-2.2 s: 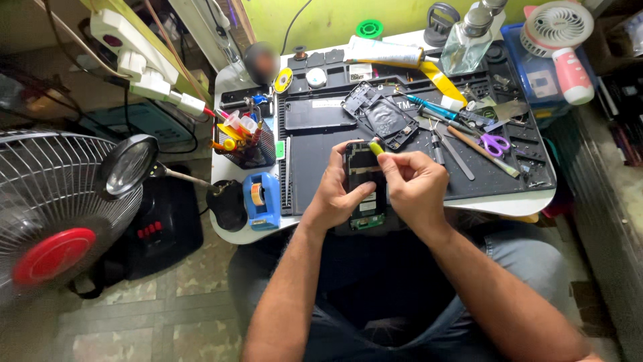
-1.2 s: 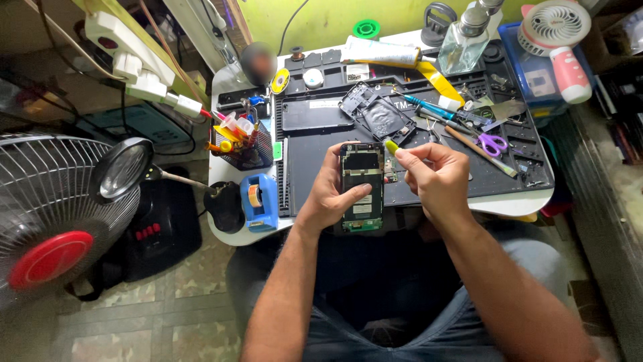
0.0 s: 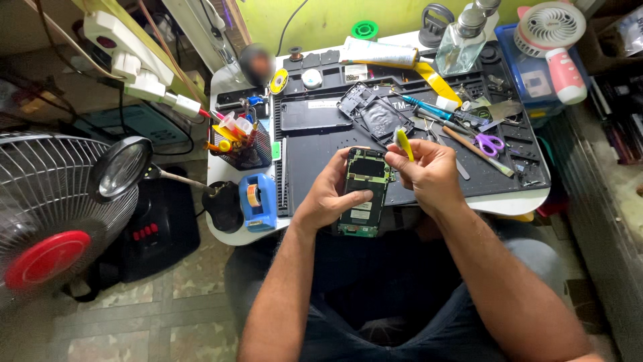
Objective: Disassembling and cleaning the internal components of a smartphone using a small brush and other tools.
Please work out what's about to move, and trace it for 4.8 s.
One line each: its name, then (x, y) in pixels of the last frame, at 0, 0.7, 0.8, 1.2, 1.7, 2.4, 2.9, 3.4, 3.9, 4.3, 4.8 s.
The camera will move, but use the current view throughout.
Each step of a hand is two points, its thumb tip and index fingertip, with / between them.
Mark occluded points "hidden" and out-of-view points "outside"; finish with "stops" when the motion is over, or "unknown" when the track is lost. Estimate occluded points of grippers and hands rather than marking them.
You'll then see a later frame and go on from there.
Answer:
yellow-green toothbrush: (409, 152) (410, 146) (416, 147) (418, 148) (420, 156) (420, 132) (404, 162) (403, 161) (460, 141) (450, 144) (446, 147)
opened smartphone body: (364, 191) (366, 194) (366, 194) (365, 195) (366, 194) (328, 167) (335, 168) (337, 168) (353, 173) (373, 169) (367, 172)
small green circuit board: (380, 168) (380, 168) (380, 168) (380, 168) (380, 168) (380, 168) (380, 168) (378, 171) (423, 126) (416, 128) (407, 140)
left hand: (372, 194)/(368, 147) (375, 199)/(374, 151) (375, 201)/(374, 153) (375, 202)/(376, 155) (373, 201)/(374, 158) (329, 165)/(314, 139) (322, 157)/(318, 135) (327, 162)/(320, 131) (359, 177)/(312, 172) (377, 186)/(342, 165) (361, 188)/(350, 171)
right hand: (385, 152)/(389, 145) (401, 141)/(392, 139) (399, 149)/(397, 130) (404, 145)/(396, 135) (416, 152)/(403, 148) (419, 134)/(419, 121) (383, 171)/(389, 153) (383, 176)/(390, 158) (430, 129)/(440, 116) (419, 129)/(429, 118) (416, 136)/(424, 125)

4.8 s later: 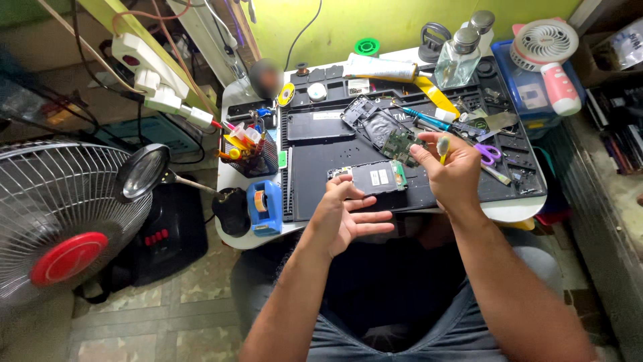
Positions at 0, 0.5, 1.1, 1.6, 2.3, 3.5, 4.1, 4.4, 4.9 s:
yellow-green toothbrush: (443, 156) (418, 162) (408, 166) (392, 174) (387, 174) (388, 170) (385, 178) (385, 173) (394, 171)
small green circuit board: (401, 147) (370, 172) (366, 172) (359, 173) stops
left hand: (362, 193)/(352, 178) (381, 196)/(360, 149) (377, 187)/(354, 151) (375, 188)/(355, 150) (374, 191)/(354, 153) stops
right hand: (415, 145)/(422, 135) (381, 166)/(383, 156) (380, 169)/(381, 153) (381, 170)/(371, 155) (371, 173)/(368, 157) (372, 170)/(372, 164) (369, 178)/(367, 172) (368, 171)/(367, 166) (373, 172)/(373, 159)

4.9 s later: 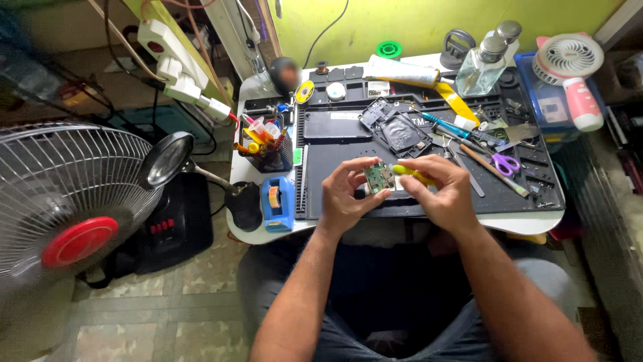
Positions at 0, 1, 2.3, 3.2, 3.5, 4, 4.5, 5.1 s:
yellow-green toothbrush: (418, 177) (412, 171) (408, 172) (413, 160) (401, 144) (406, 140) (406, 145) (409, 147)
small green circuit board: (380, 178) (380, 181) (372, 179) (372, 165) (365, 157) stops
left hand: (393, 196)/(375, 160) (394, 197)/(378, 159) (382, 190)/(375, 160) (379, 184)/(359, 143) (370, 176)/(352, 141) (374, 174)/(354, 138) (373, 174)/(352, 138) (377, 176)/(357, 140)
right hand: (397, 177)/(398, 163) (405, 169)/(404, 151) (387, 178)/(386, 168) (388, 163)/(387, 154) (377, 156)/(379, 152) (382, 153)/(384, 148) (382, 157)/(383, 152) (384, 159)/(387, 155)

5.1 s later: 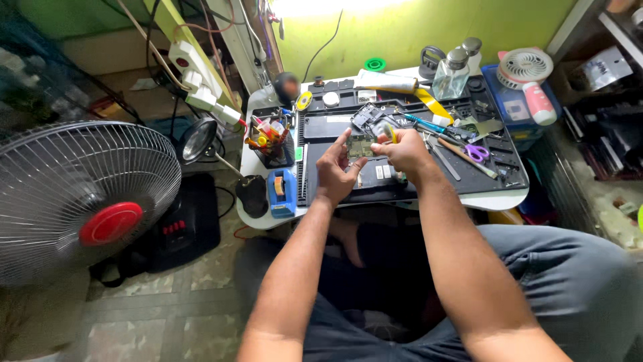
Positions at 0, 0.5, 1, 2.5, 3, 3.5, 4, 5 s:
yellow-green toothbrush: (394, 136) (391, 130) (389, 129) (381, 124) (388, 120) (390, 135) (389, 141) (383, 138)
left hand: (368, 160)/(350, 130) (365, 161)/(348, 129) (363, 154)/(348, 121) (362, 149)/(348, 127) (368, 151)/(353, 127) (358, 142)/(353, 130) (347, 136)/(351, 135) (347, 138)/(351, 138)
right hand: (373, 147)/(376, 144) (374, 144)/(374, 137) (377, 140)/(374, 136) (369, 123)/(367, 108) (378, 119)/(376, 111) (368, 137)/(366, 132) (370, 146)/(369, 138) (364, 142)/(364, 134)

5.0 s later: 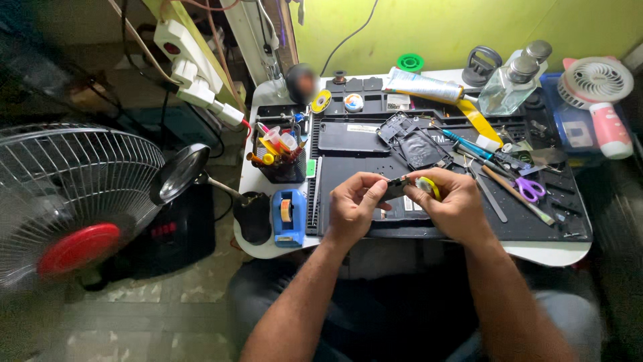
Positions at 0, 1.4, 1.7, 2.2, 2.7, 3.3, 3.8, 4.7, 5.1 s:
yellow-green toothbrush: (431, 187) (434, 182) (437, 183) (435, 181) (460, 159) (435, 177) (426, 184) (432, 177) (436, 182)
small green circuit board: (396, 187) (395, 180) (400, 183) (395, 182) (413, 165) (399, 186) (400, 193) (406, 196) (399, 190)
left hand: (383, 182)/(387, 181) (403, 191)/(390, 170) (403, 194)/(390, 182) (402, 200)/(384, 168) (423, 187)/(405, 148) (414, 207)/(392, 168) (420, 214)/(400, 174) (417, 219)/(401, 179) (412, 211)/(390, 170)
right hand: (405, 189)/(405, 177) (407, 183)/(410, 184) (415, 184)/(415, 187) (411, 182)/(410, 182) (433, 164)/(437, 174) (423, 173)/(420, 158) (417, 180)/(413, 172) (422, 173)/(420, 166) (420, 179)/(421, 169)

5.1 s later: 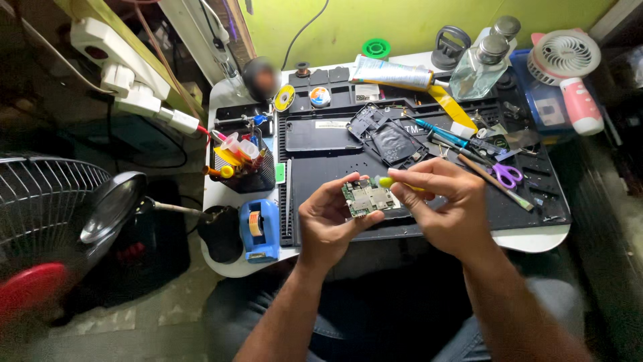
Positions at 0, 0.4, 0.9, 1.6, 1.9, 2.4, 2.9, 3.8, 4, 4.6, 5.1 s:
yellow-green toothbrush: (407, 187) (409, 184) (424, 186) (426, 188) (424, 193) (433, 197) (432, 197) (424, 189) (425, 183) (423, 186) (409, 177)
small green circuit board: (369, 197) (364, 196) (369, 198) (370, 192) (369, 193) (371, 190) (377, 192) (367, 190) (359, 193) (362, 191) (355, 185)
left hand: (384, 220)/(357, 175) (381, 219)/(355, 175) (384, 222)/(357, 174) (351, 191)/(352, 183) (346, 191)/(349, 185) (352, 194)/(352, 182) (366, 204)/(358, 193) (376, 209)/(350, 159) (372, 206)/(353, 167) (374, 207)/(355, 165) (349, 197)/(343, 162)
right hand: (389, 185)/(389, 174) (395, 181)/(393, 172) (395, 188)/(385, 183) (390, 190)/(388, 185) (389, 199)/(387, 192) (381, 193)/(383, 189) (384, 189)/(384, 178) (383, 194)/(377, 182) (389, 186)/(382, 174) (383, 194)/(381, 176) (397, 175)/(393, 148)

